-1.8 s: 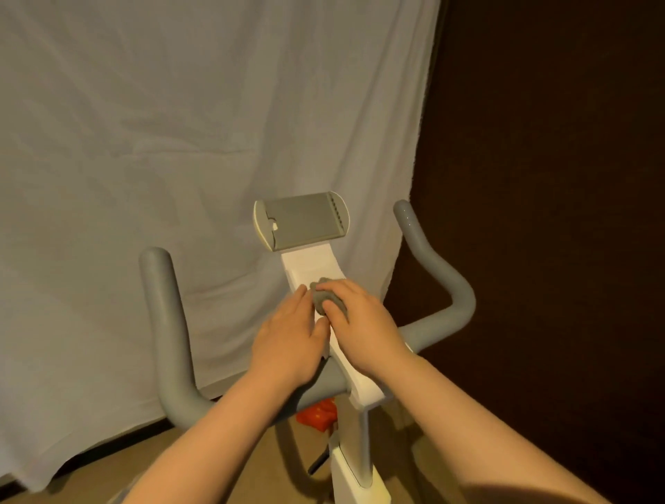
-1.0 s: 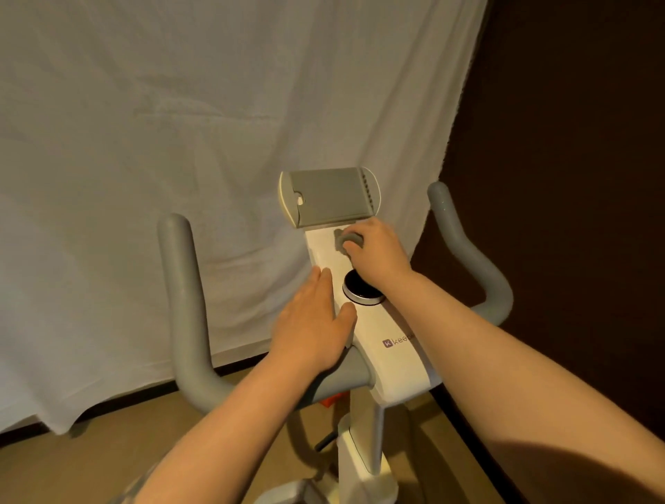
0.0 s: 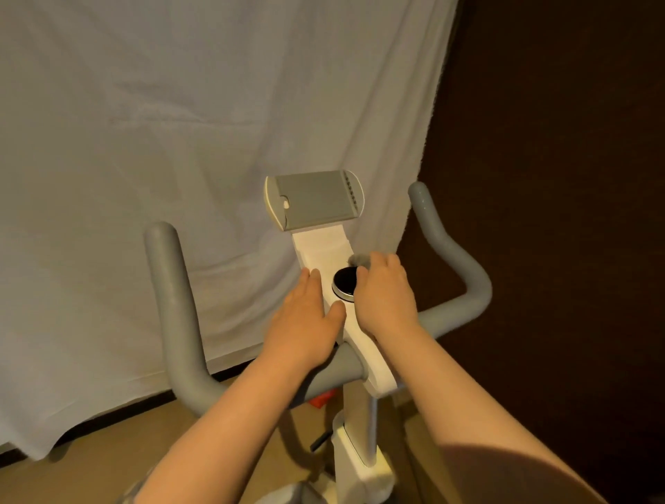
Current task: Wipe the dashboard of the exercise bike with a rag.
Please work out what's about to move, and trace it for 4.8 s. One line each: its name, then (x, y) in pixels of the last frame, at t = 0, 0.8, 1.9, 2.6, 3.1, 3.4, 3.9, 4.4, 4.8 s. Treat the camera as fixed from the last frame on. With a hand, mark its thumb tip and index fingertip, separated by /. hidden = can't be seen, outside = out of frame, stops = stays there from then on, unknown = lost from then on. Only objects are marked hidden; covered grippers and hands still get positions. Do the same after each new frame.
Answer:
gray rag: (361, 262) (362, 336) (385, 314) (385, 316) (366, 264) (367, 264) (355, 283) (362, 268) (360, 313)
left hand: (339, 297)/(317, 263) (340, 333)/(342, 284) (335, 327)/(341, 285) (337, 320)/(342, 285) (370, 304)/(348, 268) (366, 299)/(357, 257) (359, 298)/(356, 257) (359, 299)/(360, 259) (361, 325)/(360, 259)
right hand: (364, 264)/(362, 255) (363, 352)/(351, 327) (389, 317)/(383, 297) (389, 323)/(381, 299) (370, 261)/(365, 242) (364, 266)/(360, 251) (352, 287)/(342, 267) (354, 267)/(347, 254) (358, 316)/(353, 306)

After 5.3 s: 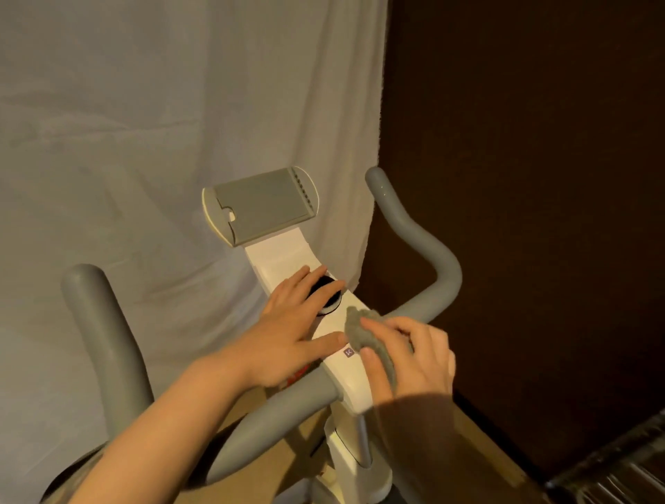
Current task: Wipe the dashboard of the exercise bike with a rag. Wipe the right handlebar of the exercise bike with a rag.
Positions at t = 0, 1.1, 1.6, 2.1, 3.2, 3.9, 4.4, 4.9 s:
gray rag: (368, 335) (323, 334) (327, 347) (300, 278) (326, 282) (352, 327) (352, 363) (432, 306)
left hand: (350, 334)/(347, 274) (295, 309)/(294, 271) (295, 310)/(300, 273) (275, 276)/(281, 258) (285, 281)/(293, 257) (303, 308)/(290, 271) (315, 335)/(315, 290) (408, 309)/(413, 302)
right hand: (367, 342)/(364, 316) (328, 334)/(309, 308) (329, 363)/(310, 339) (296, 275)/(284, 259) (327, 297)/(322, 273) (358, 332)/(346, 314) (347, 386)/(336, 356) (426, 310)/(433, 292)

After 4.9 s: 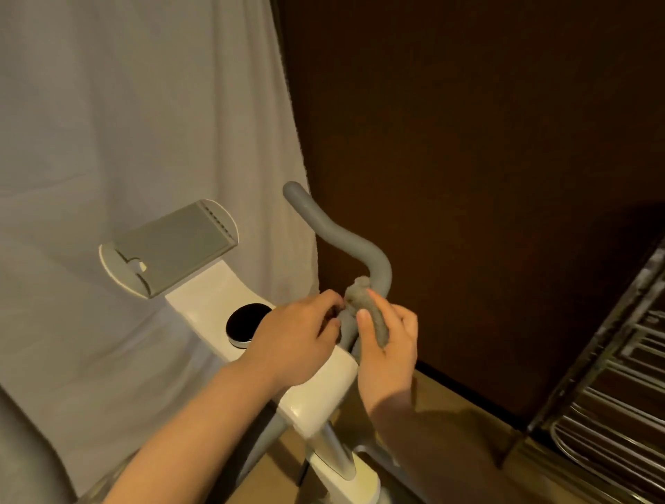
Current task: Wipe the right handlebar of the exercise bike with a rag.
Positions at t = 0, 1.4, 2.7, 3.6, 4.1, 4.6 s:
gray rag: (364, 308) (349, 300) (352, 299) (344, 309) (347, 308) (357, 289)
left hand: (342, 317)/(347, 308) (332, 325)/(323, 336) (337, 339)/(323, 333) (350, 342)/(328, 335) (351, 342)/(339, 324) (358, 352)/(334, 328)
right hand: (359, 313)/(361, 294) (339, 296)/(339, 283) (338, 290)/(342, 286) (330, 298)/(333, 298) (326, 300)/(328, 293) (344, 282)/(345, 273)

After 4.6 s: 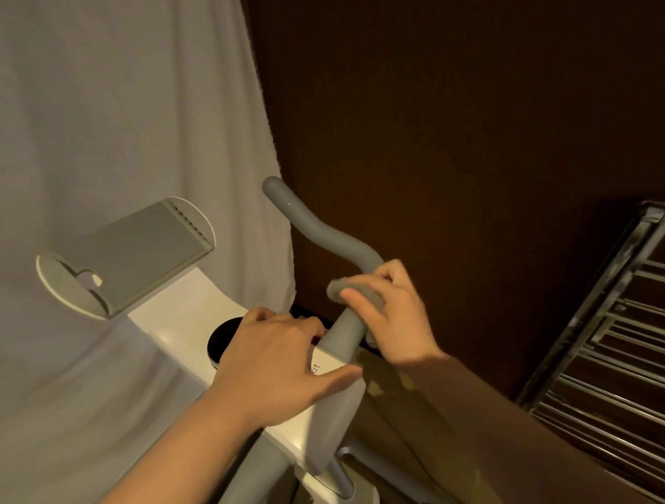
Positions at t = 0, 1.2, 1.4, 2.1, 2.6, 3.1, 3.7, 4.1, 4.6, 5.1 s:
gray rag: (355, 295) (351, 312) (375, 287) (389, 259) (395, 267) (381, 311) (359, 346) (368, 341) (359, 351) (371, 337)
left hand: (367, 369)/(333, 341) (367, 388)/(336, 349) (363, 347)/(329, 352) (352, 291)/(364, 291) (344, 287)/(361, 289) (339, 285)/(353, 282) (337, 285)/(354, 285) (340, 287)/(354, 288) (349, 290)/(357, 291) (355, 314)/(367, 294)
right hand: (342, 289)/(341, 278) (338, 313)/(336, 292) (360, 287)/(364, 276) (382, 260)/(397, 239) (397, 263)/(398, 260) (387, 290)/(386, 297) (383, 294)/(380, 308) (390, 279)/(367, 308) (366, 285)/(357, 301) (357, 300)/(350, 314)

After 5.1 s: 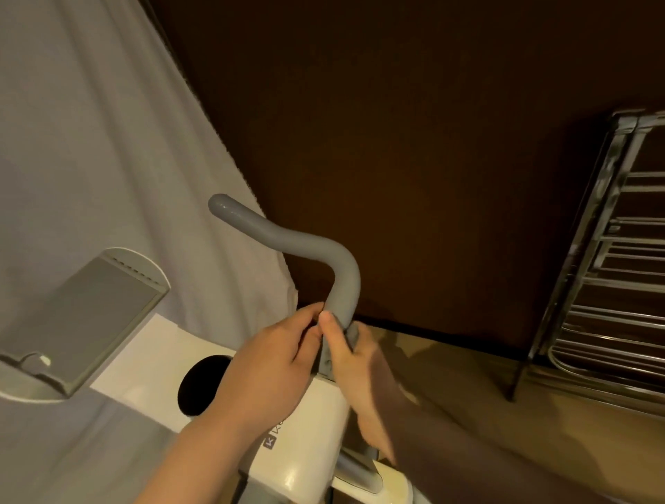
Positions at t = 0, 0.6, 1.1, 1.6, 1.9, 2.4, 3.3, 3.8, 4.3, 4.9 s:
gray rag: (351, 338) (353, 336) (353, 330) (360, 304) (359, 314) (351, 340) (310, 303) (306, 323) (311, 324) (319, 293)
left hand: (325, 321)/(336, 295) (313, 324)/(332, 292) (312, 327)/(332, 294) (314, 326)/(330, 293) (313, 325)/(331, 294) (316, 323)/(333, 292) (286, 340)/(278, 365) (328, 356)/(295, 368) stops
right hand: (325, 304)/(327, 318) (322, 304)/(325, 320) (316, 299)/(329, 308) (332, 277)/(350, 281) (329, 287)/(338, 303) (341, 287)/(341, 310) (290, 287)/(297, 302) (291, 303)/(295, 323) (303, 335)/(285, 338) (312, 288)/(304, 295)

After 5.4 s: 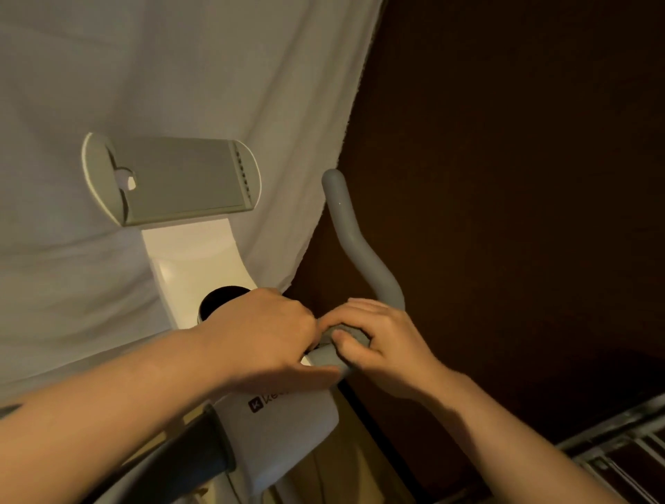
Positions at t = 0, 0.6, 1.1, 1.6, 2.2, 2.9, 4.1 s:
gray rag: (346, 336) (340, 337) (346, 326) (401, 294) (410, 323) (380, 274) (394, 290)
left hand: (345, 369)/(298, 353) (346, 364)/(300, 351) (343, 372)/(297, 353) (359, 332)/(337, 332) (370, 313)/(364, 328) (362, 336)/(347, 341) (354, 330)/(338, 351)
right hand: (334, 332)/(316, 333) (328, 335)/(311, 326) (341, 319)/(325, 317) (392, 293)/(395, 270) (399, 312)/(416, 299) (377, 280)/(374, 251) (398, 292)/(403, 267)

